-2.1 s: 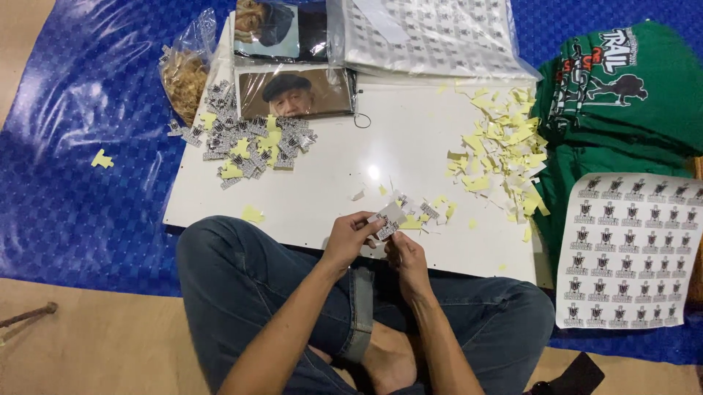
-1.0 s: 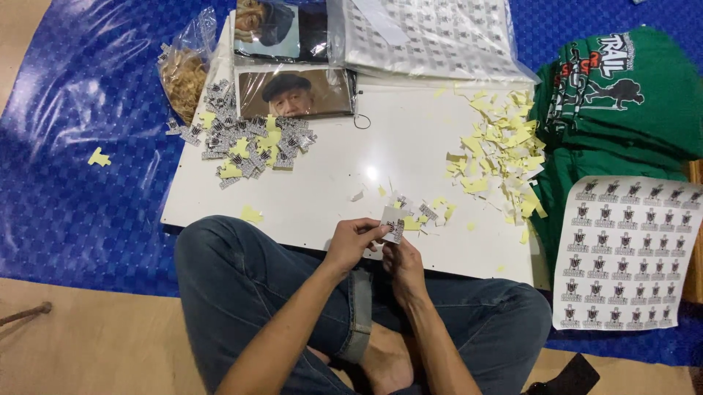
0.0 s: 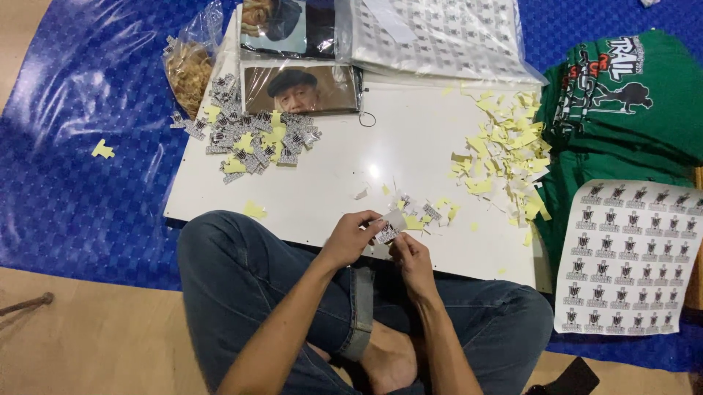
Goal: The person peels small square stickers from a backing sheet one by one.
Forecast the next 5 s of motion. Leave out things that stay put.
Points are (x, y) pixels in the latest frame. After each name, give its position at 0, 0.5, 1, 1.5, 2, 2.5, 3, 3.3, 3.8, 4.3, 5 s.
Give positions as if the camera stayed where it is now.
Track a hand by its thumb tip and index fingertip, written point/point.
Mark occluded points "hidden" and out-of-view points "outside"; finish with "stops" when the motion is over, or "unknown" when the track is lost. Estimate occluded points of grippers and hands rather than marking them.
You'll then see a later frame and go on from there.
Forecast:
small printed sticker: (390, 227) (390, 229) (390, 229) (391, 228) (390, 229) (391, 229) (394, 229) (394, 230) (391, 231) (388, 239) (387, 242)
small black thread snips: (394, 240) (394, 244) (395, 245) (396, 250) (394, 248) (397, 252) (399, 253) (398, 254) (397, 252) (395, 238) (395, 238)
left hand: (383, 224)/(388, 222) (383, 226)/(388, 225) (382, 227)/(386, 225) (384, 225)/(388, 224) (384, 225)/(386, 223) (386, 225)/(389, 223) (387, 228)/(391, 226) (388, 229)/(391, 226) (386, 228)/(389, 224) (388, 237)/(393, 231) (389, 237)/(391, 226)

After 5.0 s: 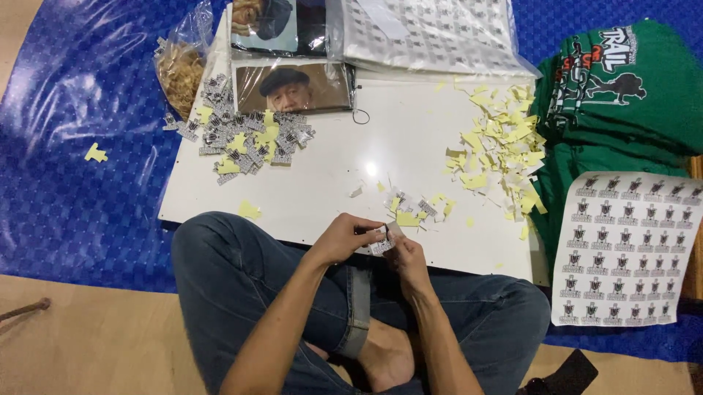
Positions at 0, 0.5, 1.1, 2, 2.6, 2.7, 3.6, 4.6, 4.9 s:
small printed sticker: (381, 240) (374, 237) (369, 235) (377, 223) (369, 214) stops
small black thread snips: (390, 236) (396, 234) (394, 238) (405, 228) (381, 230) stops
left hand: (383, 235)/(385, 224) (379, 226)/(376, 220) (380, 218)/(377, 213) (379, 226)/(378, 222) (374, 214)/(371, 212) (374, 215)/(371, 211) (375, 217)/(372, 212) stops
right hand: (388, 232)/(390, 250) (378, 237)/(385, 249) (374, 238)/(376, 251) (390, 226)/(387, 234) (385, 231)/(380, 233) stops

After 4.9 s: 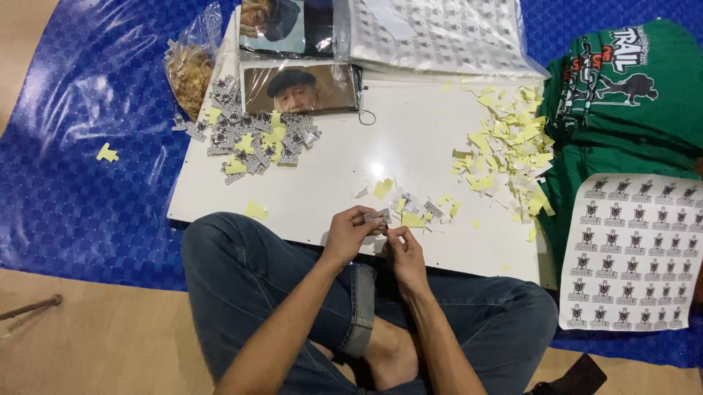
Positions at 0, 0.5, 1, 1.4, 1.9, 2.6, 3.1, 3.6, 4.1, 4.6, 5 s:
small printed sticker: (378, 217) (376, 214) (375, 224) (386, 232) (384, 230) (390, 235) (391, 235) (389, 235) stops

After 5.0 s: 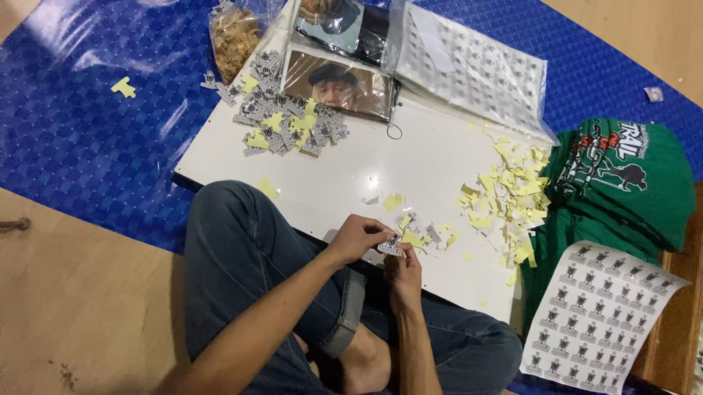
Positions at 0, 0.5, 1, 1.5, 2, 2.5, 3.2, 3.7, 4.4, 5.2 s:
small printed sticker: (390, 246) (379, 254) (380, 253) (381, 254) (385, 228) stops
right hand: (395, 248)/(394, 251) (391, 248)/(390, 256) (386, 248)/(386, 255) (393, 242)/(392, 247) (415, 243)/(393, 240) (403, 243)/(387, 250) stops

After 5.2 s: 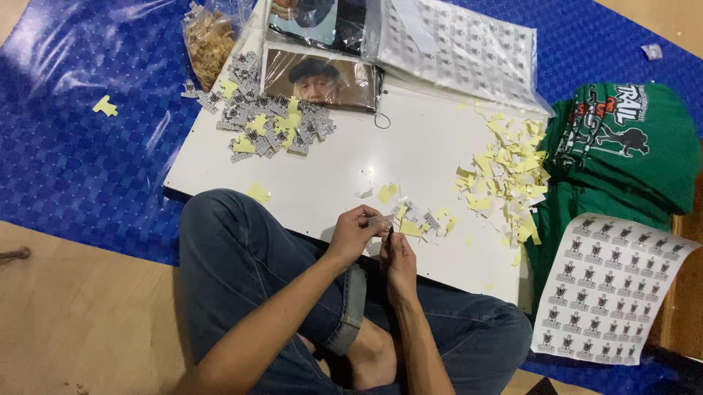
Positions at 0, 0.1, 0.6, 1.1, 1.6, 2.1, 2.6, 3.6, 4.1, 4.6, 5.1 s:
left hand: (389, 224)/(384, 217) (389, 225)/(385, 218) (391, 231)/(389, 226) (388, 232)/(388, 225) (388, 232)/(388, 228) (387, 227)/(385, 231) (387, 229)/(385, 230) stops

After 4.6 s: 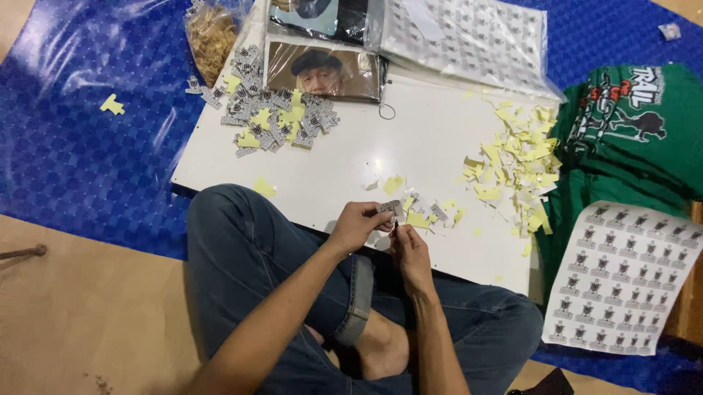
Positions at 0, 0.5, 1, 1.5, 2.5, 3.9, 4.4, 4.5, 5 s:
small black thread snips: (395, 229) (395, 230) (395, 230) (396, 229) (395, 231) (411, 230) (400, 234) stops
right hand: (399, 227)/(392, 237) (399, 228)/(391, 239) (398, 228)/(391, 238) (399, 226)/(390, 238) (399, 228)/(391, 239) (421, 224)/(398, 236) (406, 225)/(391, 243) (406, 224)/(392, 243) (401, 228)/(388, 233)

